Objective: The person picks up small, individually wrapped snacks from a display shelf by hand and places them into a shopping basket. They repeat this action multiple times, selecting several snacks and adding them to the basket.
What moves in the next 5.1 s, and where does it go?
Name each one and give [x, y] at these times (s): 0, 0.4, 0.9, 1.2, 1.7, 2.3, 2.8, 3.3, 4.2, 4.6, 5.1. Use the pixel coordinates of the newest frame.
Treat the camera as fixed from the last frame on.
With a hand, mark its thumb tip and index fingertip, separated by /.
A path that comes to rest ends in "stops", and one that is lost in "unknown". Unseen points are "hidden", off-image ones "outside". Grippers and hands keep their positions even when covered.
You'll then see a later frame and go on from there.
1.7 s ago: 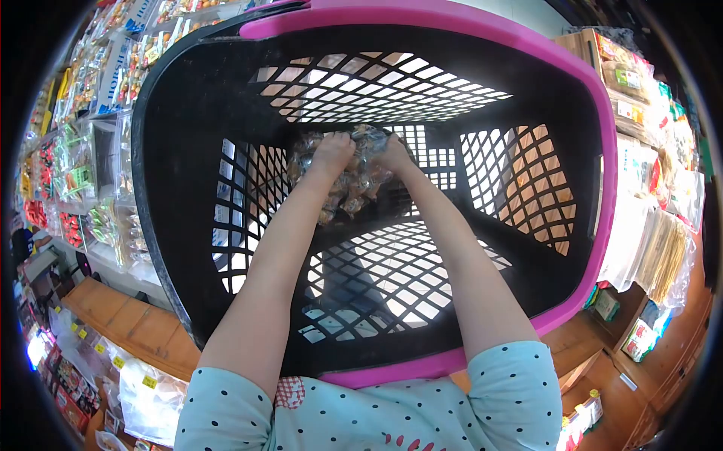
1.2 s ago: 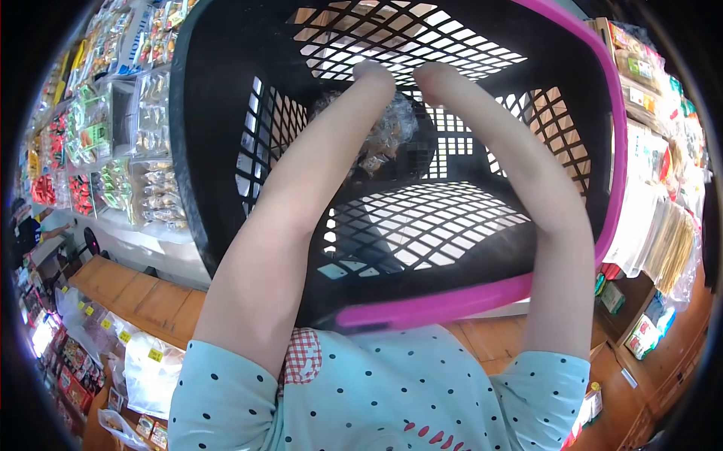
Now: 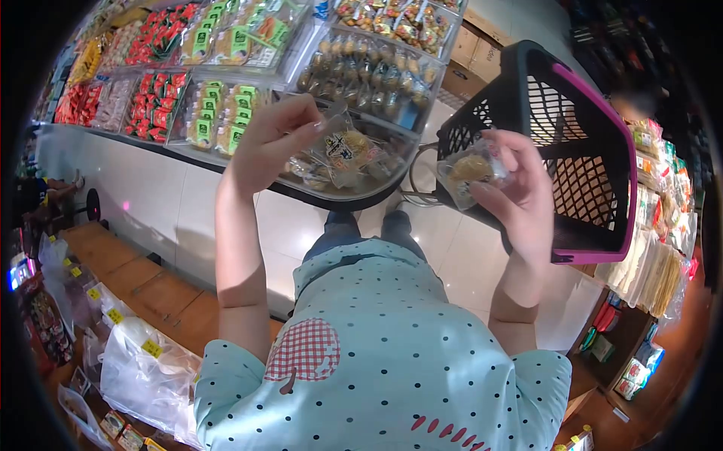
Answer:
small pastry in clear wrapper: [346, 150] [336, 171] [352, 174] [357, 173] [358, 174] [351, 181] [356, 178] hidden hidden hidden hidden
small pastry in clear wrapper: [470, 171] [383, 161] [368, 161] [367, 161] [368, 166] [363, 165] [372, 165] hidden hidden hidden hidden
left hand: [321, 128]/[312, 134] [325, 165]/[320, 160] [339, 183]/[342, 179] [340, 185]/[349, 172] [340, 189]/[347, 177] [338, 190]/[345, 179] [345, 186]/[345, 181] [442, 136]/[451, 132] [572, 142]/[571, 131] [532, 143]/[527, 138] [479, 153]/[474, 146]
right hand: [468, 191]/[486, 135] [381, 170]/[387, 149] [371, 170]/[376, 159] [372, 169]/[377, 161] [374, 173]/[377, 171] [366, 178]/[368, 171] [373, 177]/[373, 171] [527, 238]/[540, 227] [511, 143]/[510, 139] [475, 160]/[471, 155] [504, 176]/[500, 164]

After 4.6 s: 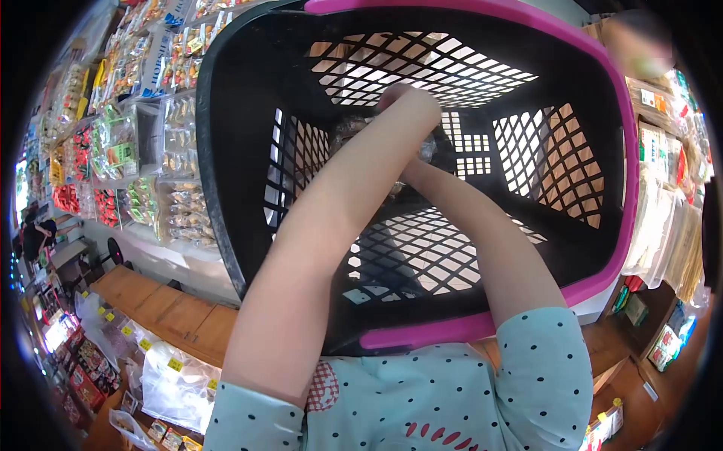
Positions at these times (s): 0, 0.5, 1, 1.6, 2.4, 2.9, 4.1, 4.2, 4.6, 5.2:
small pastry in clear wrapper: hidden hidden hidden hidden [301, 328] [142, 260] [158, 244] [159, 243] [141, 227] [161, 199]
small pastry in clear wrapper: hidden hidden hidden hidden [532, 160] [143, 342] [215, 170] [214, 170] [218, 175] [218, 175]
left hand: [404, 127]/[403, 118] [364, 152]/[361, 142] [376, 160]/[369, 141] [384, 162]/[376, 155] [278, 327]/[284, 277] [141, 261]/[137, 252] [156, 245]/[153, 237] [156, 245]/[153, 237] [139, 231]/[137, 223] [157, 198]/[156, 191]
right hand: [376, 155]/[374, 149] [414, 167]/[412, 151] [412, 173]/[400, 156] [403, 181]/[393, 164] [484, 120]/[486, 90] [143, 357]/[122, 336] [222, 174]/[215, 168] [220, 175]/[209, 164] [206, 204]/[187, 180] [210, 241]/[198, 224]

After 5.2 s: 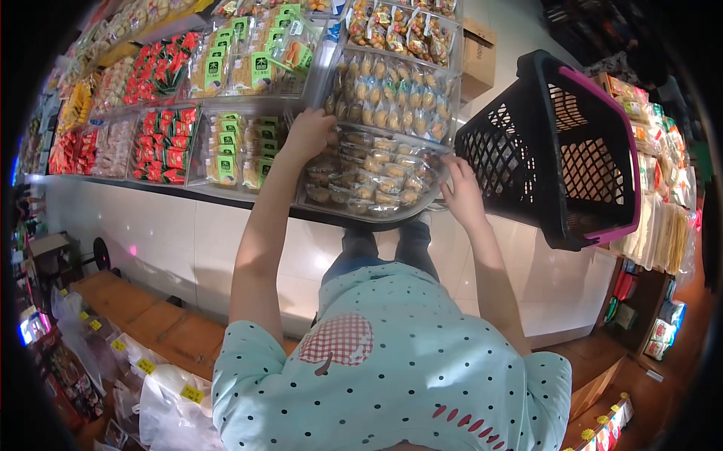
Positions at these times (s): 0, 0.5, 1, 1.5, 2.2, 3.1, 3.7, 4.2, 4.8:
left hand: [327, 133]/[331, 124] [326, 135]/[327, 131] [327, 137]/[333, 130] [326, 130]/[330, 125] [323, 148]/[327, 128] [573, 172]/[583, 172] [574, 174]/[581, 163] [570, 175]/[578, 163] [591, 157]/[595, 146]
right hand: [443, 182]/[445, 160] [434, 191]/[435, 169] [424, 199]/[423, 177] [424, 203]/[422, 182] [436, 206]/[436, 187] [614, 182]/[617, 173] [509, 158]/[503, 149] [504, 164]/[502, 156] [555, 156]/[553, 149]

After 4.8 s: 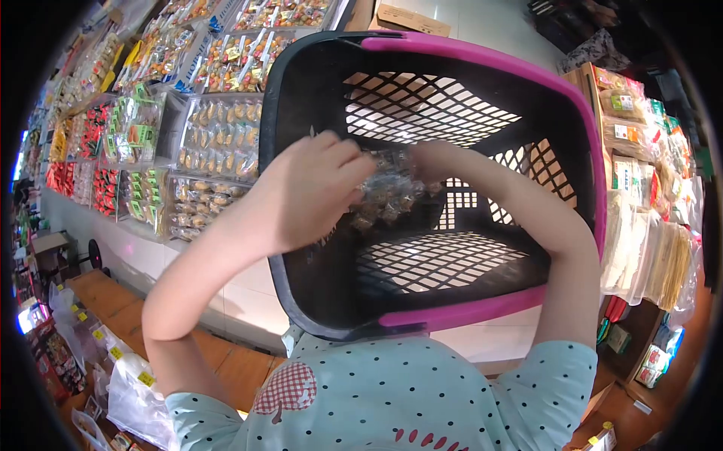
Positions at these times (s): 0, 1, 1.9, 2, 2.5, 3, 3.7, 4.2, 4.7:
small pastry in clear wrapper: [432, 186] [533, 179] [545, 180] [545, 181] [536, 178] [494, 201] [170, 240] [187, 203] [191, 191]
small pastry in clear wrapper: hidden hidden hidden hidden [466, 193] [113, 249] [145, 218] [166, 213] [162, 213]
left hand: [352, 193]/[366, 169] [387, 203]/[390, 196] [438, 216]/[446, 204] [446, 221]/[457, 205] [459, 233]/[476, 185] [121, 270]/[97, 215] [150, 227]/[137, 215] [172, 222]/[164, 211] [167, 218]/[159, 212]
right hand: [421, 177]/[424, 166] [533, 193]/[544, 176] [545, 198]/[555, 177] [544, 199]/[555, 178] [531, 191]/[544, 172] [479, 229]/[513, 180] [167, 255]/[174, 219] [179, 208]/[193, 199] [184, 194]/[196, 190]

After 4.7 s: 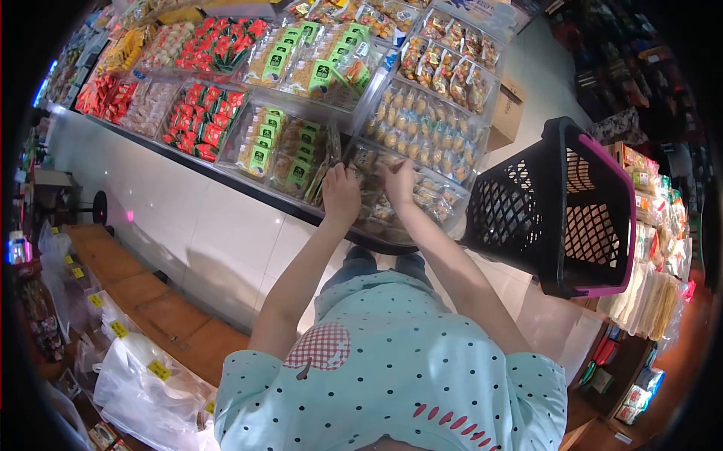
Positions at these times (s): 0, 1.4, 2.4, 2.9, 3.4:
left hand: [359, 182]/[351, 172] [473, 216]/[484, 208] [581, 152]/[592, 141] [575, 143]/[581, 130] [578, 145]/[585, 135]
right hand: [379, 165]/[394, 166] [552, 280]/[559, 275] [522, 199]/[520, 196] [514, 198]/[511, 194] [557, 216]/[553, 212]

